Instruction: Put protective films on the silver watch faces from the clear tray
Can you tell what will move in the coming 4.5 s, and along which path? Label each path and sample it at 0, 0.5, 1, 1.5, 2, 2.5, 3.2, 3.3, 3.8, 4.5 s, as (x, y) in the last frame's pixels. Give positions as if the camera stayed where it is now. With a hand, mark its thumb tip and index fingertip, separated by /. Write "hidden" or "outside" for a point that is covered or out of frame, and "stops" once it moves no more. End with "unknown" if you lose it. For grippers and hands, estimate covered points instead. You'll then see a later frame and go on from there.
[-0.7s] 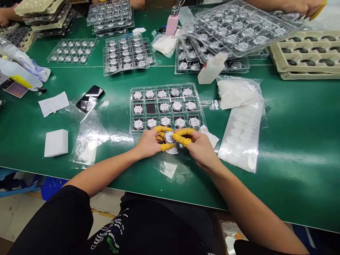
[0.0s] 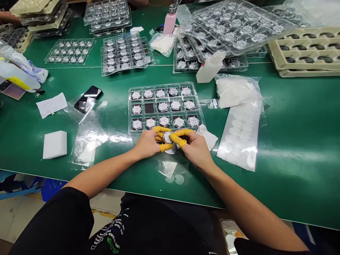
silver watch face: (167, 138) (169, 138) (170, 138) (169, 138) (150, 108) stops
silver watch face: (137, 110) (137, 110) (137, 110) (137, 110) (137, 110) (137, 110) (137, 110) (137, 110) (135, 111) (167, 131)
metal tweezers: hidden (186, 142) hidden hidden hidden hidden hidden hidden hidden (180, 148)
left hand: (172, 150)/(170, 132) (172, 148)/(170, 133) (171, 150)/(171, 134) (173, 149)/(171, 133) (171, 147)/(174, 135) (173, 150)/(176, 142) (173, 149)/(177, 142) (173, 149)/(177, 142) (172, 150)/(177, 142) (176, 151)/(173, 135)
right hand: (170, 136)/(172, 137) (202, 120)/(196, 120) (164, 143)/(170, 141) (175, 136)/(175, 136) (151, 107)/(152, 106) (149, 103)/(149, 104) (138, 99)/(141, 98) (140, 104)/(142, 104) (137, 112)/(141, 109) (164, 130)/(172, 117)

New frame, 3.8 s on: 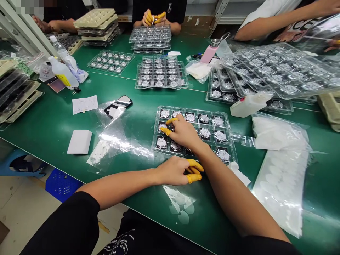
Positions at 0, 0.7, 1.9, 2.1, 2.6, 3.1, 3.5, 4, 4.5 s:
silver watch face: (163, 127) (200, 160) (198, 166) (197, 166) (197, 166) (197, 166) stops
left hand: (198, 180)/(203, 173) (204, 184)/(201, 164) (199, 180)/(197, 160) stops
right hand: (163, 129)/(167, 125) (200, 160)/(206, 146) (222, 172)/(214, 167) (226, 172)/(220, 169) (272, 86)/(279, 86) unknown

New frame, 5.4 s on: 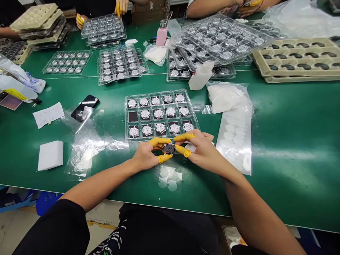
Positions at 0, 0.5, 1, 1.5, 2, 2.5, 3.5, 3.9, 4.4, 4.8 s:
silver watch face: (168, 149) (170, 152) (167, 146) (165, 145) (165, 146) (166, 146) (166, 146) (145, 116) (133, 115) (133, 115)
silver watch face: (133, 132) (133, 132) (133, 132) (133, 132) (133, 132) (133, 132) (133, 132) (133, 132) (132, 133) (145, 131)
metal tweezers: hidden hidden (181, 143) (180, 145) (179, 147) (178, 149) (177, 148) stops
left hand: (172, 158)/(170, 143) (173, 162)/(172, 146) (171, 156)/(168, 140) (171, 157)/(167, 140) (171, 157)/(167, 140) (171, 156)/(166, 140) (170, 157)/(168, 140) (169, 158)/(177, 150) (171, 162)/(173, 154) (172, 158)/(171, 152)
right hand: (177, 148)/(176, 145) (184, 146)/(179, 150) (187, 136)/(187, 135) (170, 145)/(171, 146) (169, 144)/(171, 147) (182, 133)/(178, 138) (169, 143)/(169, 146) (146, 116)/(148, 112) (136, 133)/(139, 130) (144, 133)/(151, 125)

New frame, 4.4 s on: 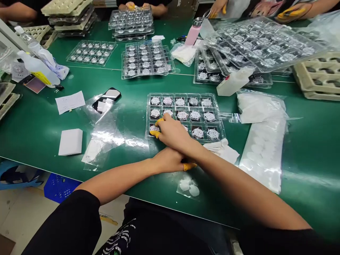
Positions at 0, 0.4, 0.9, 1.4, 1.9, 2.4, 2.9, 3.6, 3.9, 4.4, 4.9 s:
silver watch face: (154, 130) (174, 131) (192, 150) (192, 149) (190, 148) (190, 148) (192, 146) (192, 146) (194, 151) (193, 149) (192, 148)
left hand: (193, 166)/(195, 158) (196, 163)/(194, 156) (194, 162)/(192, 145) (195, 161)/(193, 144) (194, 161)/(192, 144) (194, 161)/(192, 143) (196, 158)/(192, 141) (196, 159)/(191, 141) (195, 161)/(195, 144) (195, 160)/(193, 143) (195, 160)/(193, 142)
right hand: (157, 132)/(159, 128) (171, 132)/(178, 125) (199, 147)/(202, 142) (217, 145)/(212, 146) (202, 149)/(195, 149) (199, 149)/(194, 149) (217, 146)/(212, 138) (210, 151)/(205, 150) (208, 150)/(205, 147) (214, 153)/(211, 155) (194, 147)/(193, 147)

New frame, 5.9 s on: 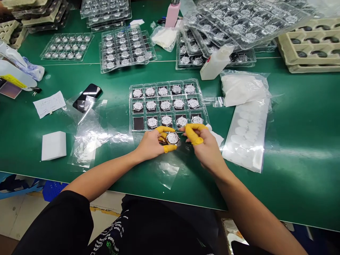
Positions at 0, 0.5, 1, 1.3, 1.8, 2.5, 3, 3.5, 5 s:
silver watch face: (172, 138) (173, 138) (174, 140) (173, 139) (172, 138) (172, 137) (155, 112) (140, 121) hidden
clear plastic tray of watch faces: (165, 106) (165, 106) (165, 106) (165, 106) (165, 106) (165, 106) (165, 106) (167, 108) (247, 10)
left hand: (176, 149)/(174, 132) (175, 151)/(174, 134) (176, 151)/(175, 134) (176, 150)/(174, 133) (174, 148)/(173, 132) (174, 147)/(172, 132) (175, 150)/(181, 143) (176, 152)/(180, 148) (178, 149)/(179, 147)
right hand: (185, 129)/(183, 130) (167, 145)/(171, 141) (176, 133)/(179, 145) (172, 140)/(174, 143) (172, 140)/(174, 145) (174, 137)/(176, 144) (153, 114)/(154, 111) (194, 109)/(201, 108) outside

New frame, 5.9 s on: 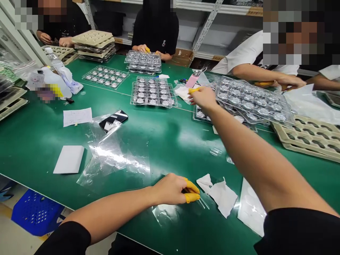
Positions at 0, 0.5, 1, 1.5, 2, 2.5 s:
clear plastic tray of watch faces: (152, 91) (155, 96) (175, 141) (174, 142) (175, 141) (180, 129)
left hand: (198, 201)/(198, 195) (199, 200)/(199, 195) (201, 219)/(200, 212) (201, 233)/(200, 224) stops
right hand: (182, 96)/(182, 96) (169, 105)/(173, 102) (213, 147)/(210, 137) (204, 142)/(207, 137) (205, 141)/(204, 137) (213, 136)/(216, 133)

